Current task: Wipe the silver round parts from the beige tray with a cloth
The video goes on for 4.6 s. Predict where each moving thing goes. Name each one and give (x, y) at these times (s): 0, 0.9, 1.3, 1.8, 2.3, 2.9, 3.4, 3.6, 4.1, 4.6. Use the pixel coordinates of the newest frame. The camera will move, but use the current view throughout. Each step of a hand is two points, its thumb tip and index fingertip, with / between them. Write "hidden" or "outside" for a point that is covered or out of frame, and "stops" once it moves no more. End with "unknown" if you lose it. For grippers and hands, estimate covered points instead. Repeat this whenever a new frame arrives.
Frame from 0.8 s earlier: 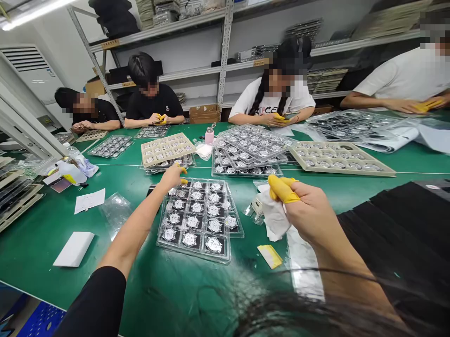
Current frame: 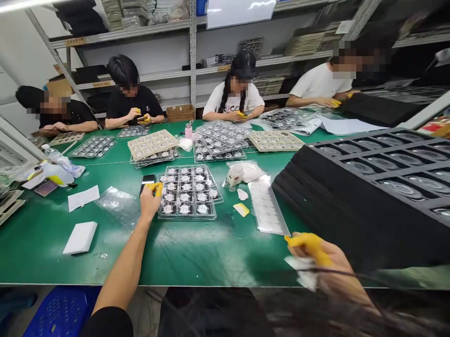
clear plastic tray of round parts: (186, 191) (187, 191) (184, 186) (188, 183) (192, 185) (206, 198) stops
beige compartment tray: (153, 144) (153, 144) (153, 144) (155, 146) (151, 161) (188, 179) stops
white wiping cloth: (302, 270) (248, 198) (248, 198) (248, 198) (248, 198) (248, 198) (248, 198) (246, 197) (220, 165) (218, 175)
left hand: (160, 187)/(160, 184) (171, 204)/(167, 200) (159, 188)/(157, 187) (138, 152)/(138, 155) (138, 181)/(134, 172) (159, 192)/(161, 191) (158, 198)/(157, 198) (159, 191)/(154, 189) (228, 171)/(217, 164) (223, 181)/(218, 168)
right hand: (300, 233)/(294, 244) (220, 200)/(222, 204) (215, 195)/(217, 202) (217, 196)/(217, 197) (217, 195)/(214, 197) (223, 194)/(218, 191) (250, 192)/(246, 189) (252, 207)/(249, 205) (219, 163)/(218, 163) (219, 177)/(215, 179)

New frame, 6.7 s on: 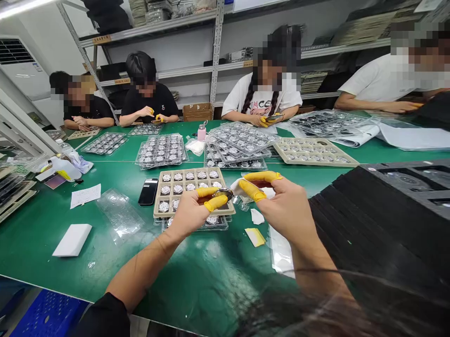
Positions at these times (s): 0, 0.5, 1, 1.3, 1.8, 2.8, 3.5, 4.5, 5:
white wiping cloth: (240, 188) (224, 192) (225, 195) (223, 193) (222, 197) (223, 192) (219, 196) (227, 184) (221, 190)
silver round part: (224, 195) (218, 194) (219, 193) (218, 191) (216, 194) (219, 193) (214, 195) (219, 187) (216, 194)
left hand: (230, 201)/(227, 192) (221, 201)/(225, 193) (218, 198)/(224, 192) (215, 197)/(222, 190) (219, 200)/(224, 193) (215, 199)/(220, 192) (212, 198)/(219, 190) (222, 194)/(217, 185) (215, 196)/(221, 191)
right hand: (242, 186)/(243, 182) (233, 193)/(223, 191) (239, 196)/(221, 190) (237, 194)/(222, 189) (233, 200)/(220, 192) (239, 195)/(225, 195) (235, 197)/(220, 194) (229, 189)/(228, 183) (240, 194)/(222, 191)

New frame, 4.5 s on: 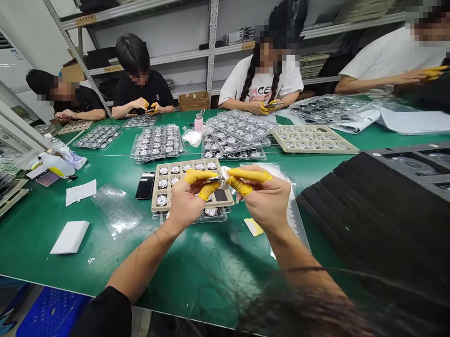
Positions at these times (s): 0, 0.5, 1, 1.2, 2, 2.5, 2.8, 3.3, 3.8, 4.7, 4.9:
white wiping cloth: (226, 176) (219, 182) (231, 179) (233, 175) (237, 175) (228, 182) (222, 181) (241, 186) (245, 187) (245, 196) (246, 198)
silver round part: (217, 179) (215, 186) (217, 178) (212, 175) (210, 179) (212, 183) (211, 180) (206, 181) (205, 175) (210, 178) (211, 178)
left hand: (220, 186)/(215, 177) (213, 188)/(220, 183) (215, 185)/(214, 177) (219, 181)/(212, 173) (218, 177)/(208, 176) (219, 185)/(206, 181) (220, 185)/(206, 180) (215, 181)/(200, 178) (217, 178)/(202, 175) (220, 182)/(204, 179) (225, 187)/(208, 183)
right hand: (227, 181)/(227, 174) (239, 185)/(221, 183) (246, 179)/(232, 175) (237, 173)/(233, 167) (239, 168)/(237, 164) (236, 174)/(234, 177) (234, 177)/(231, 178) (243, 178)/(239, 181) (232, 171)/(230, 178) (218, 185)/(231, 193) (226, 186)/(226, 194)

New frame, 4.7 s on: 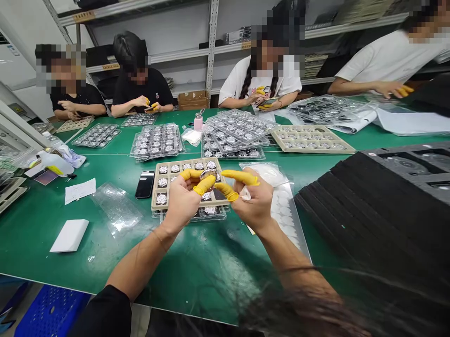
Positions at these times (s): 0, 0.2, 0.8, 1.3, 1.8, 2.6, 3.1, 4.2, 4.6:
white wiping cloth: (245, 194) (246, 196) (259, 181) (255, 175) (260, 174) (241, 174) (225, 179) (229, 184) (222, 192)
silver round part: (210, 176) (212, 177) (214, 182) (204, 175) (199, 172) (203, 175) (211, 176) (219, 194) (205, 175)
left hand: (221, 180)/(204, 177) (225, 185)/(208, 182) (223, 183)/(210, 181) (212, 175)/(199, 173) (203, 171)/(196, 169) (208, 176)/(199, 172) (217, 181)/(209, 176) (223, 198)/(219, 192) (212, 177)/(205, 172)
right hand: (218, 183)/(231, 191) (226, 185)/(226, 192) (241, 168)/(241, 174) (233, 170)/(238, 165) (233, 170)/(237, 166) (236, 165)/(232, 162) (219, 179)/(224, 173) (229, 171)/(235, 174) (218, 184)/(223, 170)

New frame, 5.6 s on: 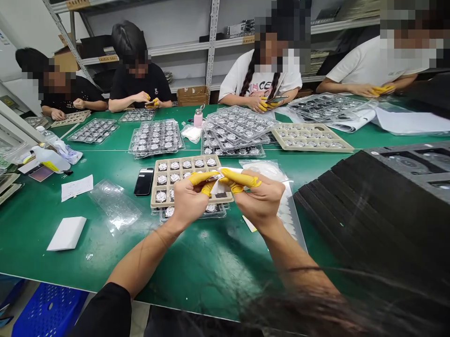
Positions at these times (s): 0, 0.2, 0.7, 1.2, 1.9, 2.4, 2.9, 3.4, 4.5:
white wiping cloth: (219, 184) (217, 185) (219, 184) (222, 180) (222, 183) (226, 183) (263, 166) (259, 176) (269, 171)
silver round part: (216, 177) (211, 173) (213, 180) (216, 174) (216, 173) (216, 176) (221, 191) stops
left hand: (220, 184)/(219, 176) (221, 178)/(212, 170) (214, 188)/(220, 181) (221, 182)/(220, 174) (224, 178)/(217, 171) (228, 184)/(218, 179) (221, 192)/(221, 188) (200, 192)/(200, 189) (210, 185)/(215, 185)
right hand: (233, 183)/(220, 179) (225, 175)/(218, 174) (224, 182)/(217, 178) (229, 176)/(222, 173) (232, 176)/(226, 171) (224, 178)/(220, 176) (272, 151)/(268, 149) (272, 165)/(268, 164) (277, 155)/(278, 148)

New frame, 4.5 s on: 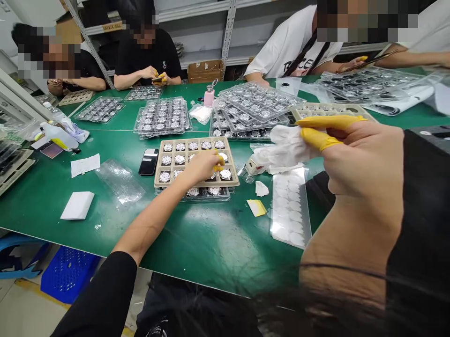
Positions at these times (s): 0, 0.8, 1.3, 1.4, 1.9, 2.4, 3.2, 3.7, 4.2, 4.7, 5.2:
white wiping cloth: (283, 150) (245, 173) (232, 173) (232, 172) hidden hidden hidden hidden hidden hidden hidden
right hand: (295, 131)/(297, 122) (235, 178)/(233, 182) (236, 178)/(229, 182) stops

